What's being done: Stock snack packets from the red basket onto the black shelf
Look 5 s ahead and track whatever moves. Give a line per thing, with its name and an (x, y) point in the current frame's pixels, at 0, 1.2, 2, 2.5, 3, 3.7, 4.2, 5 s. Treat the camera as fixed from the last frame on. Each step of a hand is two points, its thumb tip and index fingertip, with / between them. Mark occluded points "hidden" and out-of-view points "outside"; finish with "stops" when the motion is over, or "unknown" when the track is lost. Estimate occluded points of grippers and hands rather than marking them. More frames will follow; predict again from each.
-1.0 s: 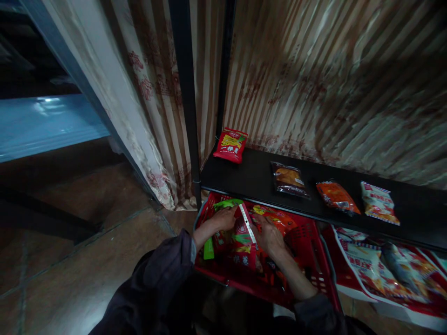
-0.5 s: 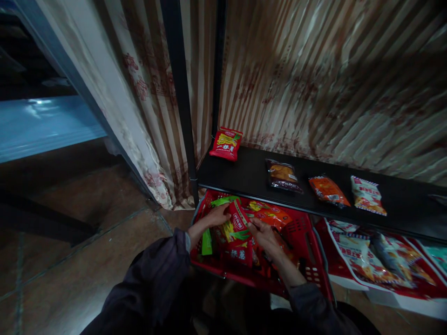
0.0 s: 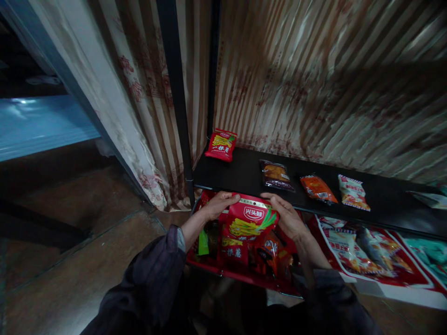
red snack packet with yellow sticks: (248, 219) (234, 204) (244, 192) (250, 204) (247, 205) (253, 193) (250, 193) (248, 192)
left hand: (241, 198)/(242, 205) (220, 171)/(221, 178) (235, 196)/(238, 192) (237, 205)/(241, 203) (236, 203)/(241, 201) (243, 213)/(246, 203) (243, 215)/(244, 204) (241, 210)/(241, 201)
right hand: (272, 198)/(264, 199) (247, 235)/(252, 236) (253, 227)/(256, 230) (279, 193)/(275, 192) (271, 187)/(269, 187) (258, 219)/(260, 216) (257, 216)/(258, 212) (253, 219)/(256, 214)

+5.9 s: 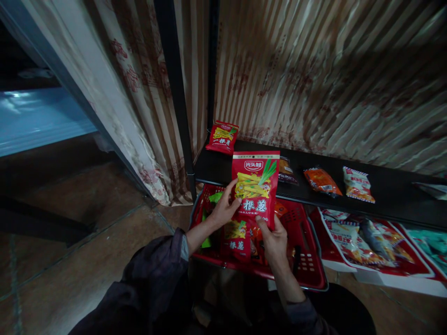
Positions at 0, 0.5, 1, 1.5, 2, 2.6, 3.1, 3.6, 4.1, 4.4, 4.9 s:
red snack packet with yellow sticks: (254, 189) (245, 189) (241, 192) (253, 205) (252, 201) (243, 195) (244, 195) (257, 181) (257, 182) (262, 180) (252, 183)
left hand: (245, 199)/(237, 179) (245, 203)/(250, 189) (237, 193)/(242, 196) (244, 204)/(249, 208) (242, 197)/(247, 203) (230, 178)/(232, 181) (230, 176)/(235, 180) (247, 205)/(247, 198) (245, 200)/(245, 199) stops
right hand: (258, 216)/(259, 212) (246, 222)/(246, 202) (232, 232)/(233, 211) (275, 184)/(273, 186) (271, 192)/(267, 190) (260, 218)/(256, 217) (263, 215)/(261, 216) (270, 206)/(267, 207) (262, 213)/(263, 204) (258, 216)/(258, 208) (262, 210)/(268, 195)

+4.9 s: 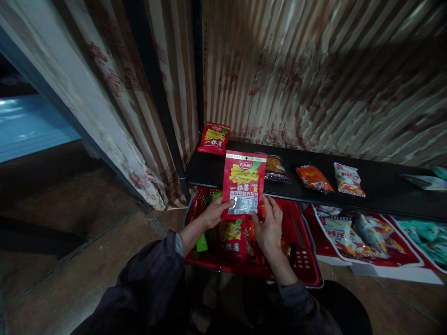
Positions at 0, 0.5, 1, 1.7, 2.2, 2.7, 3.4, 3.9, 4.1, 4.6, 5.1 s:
red snack packet with yellow sticks: (244, 184) (244, 182) (260, 189) (254, 200) (246, 187) (245, 181) (233, 202) (234, 186) (226, 175) (216, 136) (215, 140)
left hand: (237, 203)/(238, 199) (240, 207)/(242, 197) (245, 214)/(246, 197) (239, 206)/(237, 206) (234, 202)/(227, 203) (233, 199)/(228, 199) (223, 183)/(224, 184) (221, 182)/(222, 183) (221, 179)/(219, 177) (207, 138)/(204, 130) (205, 139)/(199, 133)
right hand: (254, 211)/(260, 195) (251, 210)/(253, 194) (245, 215)/(247, 200) (259, 207)/(257, 203) (262, 201)/(261, 199) (259, 212)/(259, 209) (252, 229)/(249, 225) (249, 214)/(251, 215) (242, 199)/(244, 201) (222, 156)/(224, 159) (220, 153)/(221, 154)

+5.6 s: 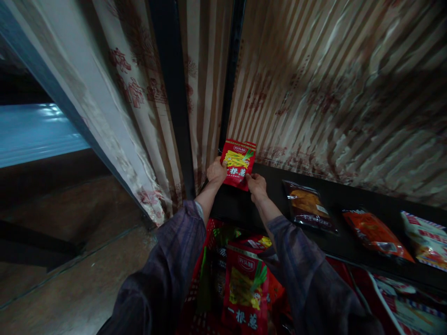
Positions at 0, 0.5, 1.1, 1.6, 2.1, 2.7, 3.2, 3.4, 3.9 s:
left hand: (224, 163)/(222, 158) (223, 162)/(222, 160) (223, 165)/(222, 162) (223, 167)/(219, 161) (225, 166)/(220, 161) (225, 166)/(223, 158) (229, 169)/(225, 160) (232, 173)/(228, 162) (232, 173)/(229, 162)
right hand: (246, 174)/(245, 176) (247, 176)/(246, 177) (246, 180)/(245, 180) (244, 177)/(248, 169) (244, 175)/(245, 169) (244, 173)/(254, 164) (242, 173)/(246, 164) (241, 174)/(245, 163) (238, 174)/(240, 165)

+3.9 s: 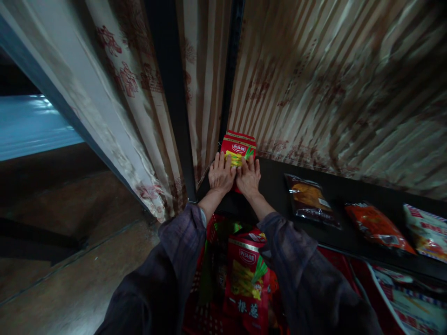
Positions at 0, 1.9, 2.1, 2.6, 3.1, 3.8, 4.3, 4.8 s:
red snack packet with yellow sticks: (247, 281) (261, 277) (267, 268) (282, 267) (281, 265) (288, 278) (294, 280) (302, 276)
left hand: (233, 167)/(229, 156) (249, 272)/(248, 268) (258, 265)/(254, 257) (270, 232)/(270, 233) unknown
right hand: (239, 168)/(240, 159) (279, 288)/(267, 275) (291, 279)/(280, 266) (305, 270)/(293, 258) (308, 273)/(297, 261) (324, 264)/(313, 256) (327, 262)/(320, 258) (334, 258)/(324, 253)

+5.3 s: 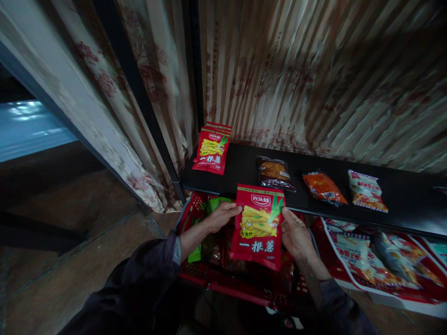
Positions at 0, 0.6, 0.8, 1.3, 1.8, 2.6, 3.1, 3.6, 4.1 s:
red snack packet with yellow sticks: (257, 226) (242, 192) (244, 194) (246, 196) (250, 192) (247, 190) (245, 188) (235, 204) (232, 214)
left hand: (245, 209)/(248, 214) (228, 183)/(229, 187) (230, 184)/(230, 189) (231, 187)/(233, 190) (241, 197)/(244, 195) (239, 196)/(242, 195) (234, 194)/(235, 190) (216, 175)/(215, 174) (222, 183)/(219, 187)
right hand: (282, 209)/(280, 212) (261, 225)/(256, 223) (254, 225)/(253, 226) (249, 225)/(249, 228) (251, 222)/(253, 227) (257, 219)/(258, 221) (266, 217)/(268, 219) (261, 227)/(261, 227) (262, 229)/(263, 231)

